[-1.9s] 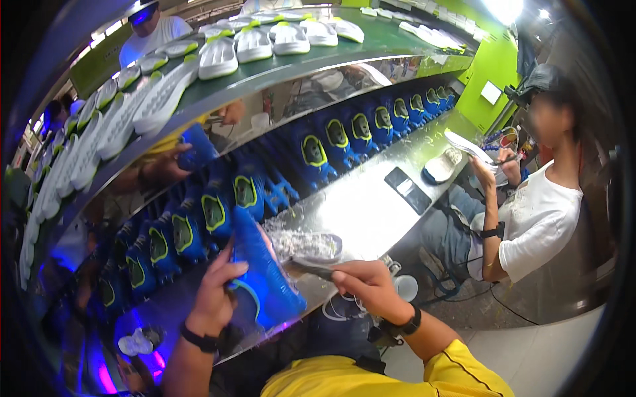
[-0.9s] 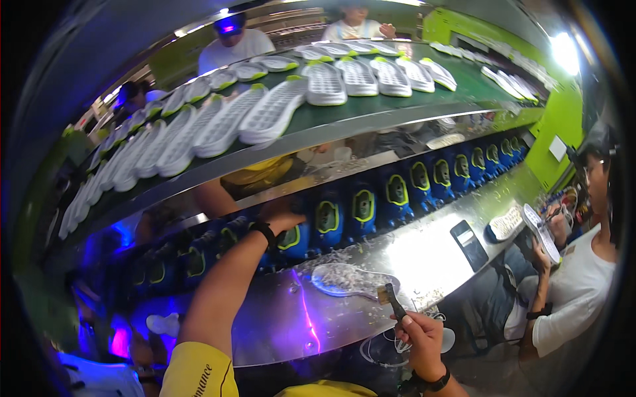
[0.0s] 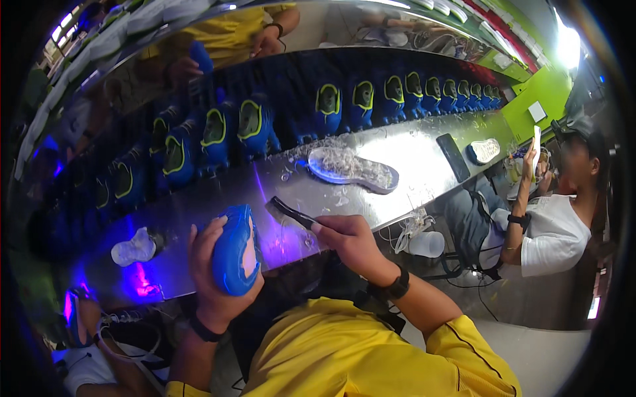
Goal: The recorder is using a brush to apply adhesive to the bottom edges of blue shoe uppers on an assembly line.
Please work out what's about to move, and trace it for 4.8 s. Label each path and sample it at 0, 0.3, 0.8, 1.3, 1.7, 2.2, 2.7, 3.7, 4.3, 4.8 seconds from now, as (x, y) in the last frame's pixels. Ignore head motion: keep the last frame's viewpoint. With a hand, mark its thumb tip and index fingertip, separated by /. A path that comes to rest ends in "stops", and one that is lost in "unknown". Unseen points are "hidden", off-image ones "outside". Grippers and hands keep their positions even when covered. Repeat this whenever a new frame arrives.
black-handled adhesive brush: (293, 214) (271, 218) (274, 260) (298, 275) (307, 238) (260, 213) (266, 224) (296, 226) (318, 265) (334, 232)
blue shoe upper: (237, 250) (237, 271) (237, 272) (248, 257) (255, 230) (218, 205) (205, 197) (266, 278) (240, 254) (250, 252)
left hand: (256, 264)/(225, 228) (254, 278)/(230, 261) (252, 281)/(231, 266) (269, 266)/(243, 232) (264, 244)/(245, 198) (242, 230)/(232, 196) (223, 231)/(203, 185) (259, 296)/(234, 225) (217, 249)/(205, 206) (215, 233)/(239, 231)
right hand: (314, 228)/(313, 232) (288, 228)/(290, 231) (296, 267)/(295, 275) (324, 283)/(316, 271) (341, 252)/(335, 235) (287, 221)/(281, 209) (285, 234)/(281, 225) (330, 239)/(324, 227) (357, 265)/(346, 256) (382, 232)/(371, 212)

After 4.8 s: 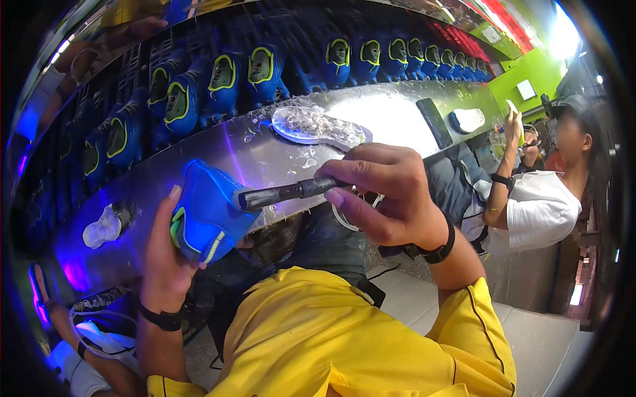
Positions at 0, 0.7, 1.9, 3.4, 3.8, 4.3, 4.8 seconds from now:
black-handled adhesive brush: (285, 193) (290, 168) (389, 134) (269, 182) (227, 196) (213, 222) (217, 260)
blue shoe upper: (211, 211) (209, 208) (314, 63) (324, 46) stops
blue shoe upper: (224, 82) (224, 82) hidden (162, 178) (183, 245) (185, 252) (182, 250)
left hand: (173, 192)/(200, 190) (189, 214)/(230, 227) (317, 51)/(300, 37) (190, 199)/(158, 157) (198, 253)/(167, 232) (198, 259)/(168, 248) (204, 258)/(166, 239)
right hand: (341, 197)/(328, 172) (326, 176)/(318, 155) (400, 152)/(389, 155) (286, 202)/(285, 199) (242, 207)/(246, 205) (228, 230)/(230, 235) (239, 267)/(237, 261)

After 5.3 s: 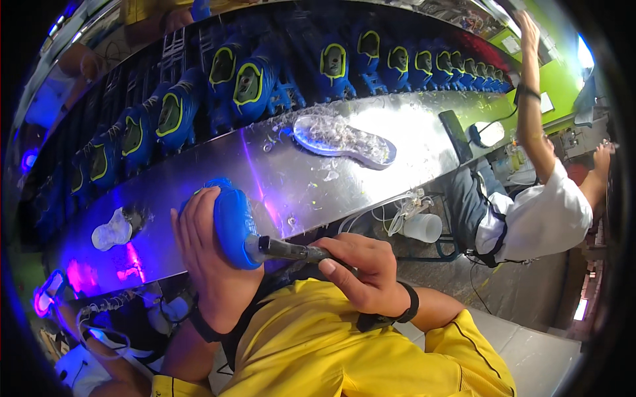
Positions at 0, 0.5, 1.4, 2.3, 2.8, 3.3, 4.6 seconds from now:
black-handled adhesive brush: (293, 251) (262, 199) (276, 196) (283, 229) (309, 262) (331, 224) (362, 184)
blue shoe upper: (232, 222) (213, 193) (195, 183) (234, 247) (214, 231) (231, 241) (235, 229)
left hand: (249, 232)/(220, 191) (225, 213)/(209, 164) (205, 202)/(167, 145) (222, 262)/(203, 195) (188, 226)/(184, 174) (192, 203)/(218, 198) (203, 229)/(259, 247)
right hand: (321, 264)/(316, 244) (297, 208)/(291, 188) (300, 209)/(295, 199) (317, 241)/(312, 227) (353, 265)/(344, 252) (387, 229)/(382, 204) (392, 195)/(386, 174)

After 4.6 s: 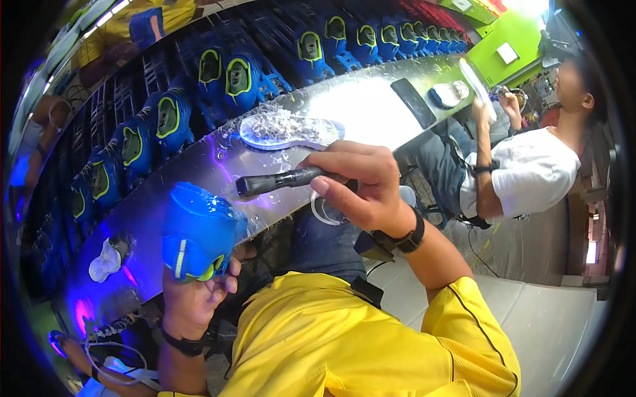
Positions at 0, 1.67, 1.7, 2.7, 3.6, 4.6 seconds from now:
black-handled adhesive brush: (281, 181) (243, 127) (241, 127) (357, 144) (347, 160) (201, 209)
blue shoe upper: (202, 231) (226, 196) (227, 198) (292, 56) (298, 58) (298, 58)
blue shoe upper: (211, 71) (211, 71) (211, 71) hidden (211, 100) (177, 208)
left hand: (172, 236)/(221, 245) (178, 188)/(202, 175) (179, 188)/(203, 175) (295, 51)/(278, 37) (233, 52)/(228, 50) (158, 260)/(150, 214)
right hand: (314, 186)/(307, 166) (250, 222)/(268, 134) (249, 218)/(266, 135) (362, 172)/(361, 152) (352, 190)/(352, 167) (203, 259)/(201, 227)

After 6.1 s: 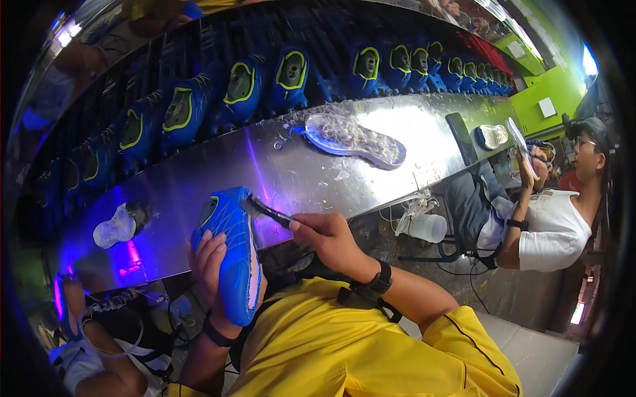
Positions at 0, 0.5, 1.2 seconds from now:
black-handled adhesive brush: (272, 213) (270, 206) (284, 259)
left hand: (253, 262)/(224, 247) (254, 265)/(225, 250) (263, 260)/(232, 234)
right hand: (293, 226)/(289, 228) (293, 219)/(292, 215) (313, 268)/(304, 261)

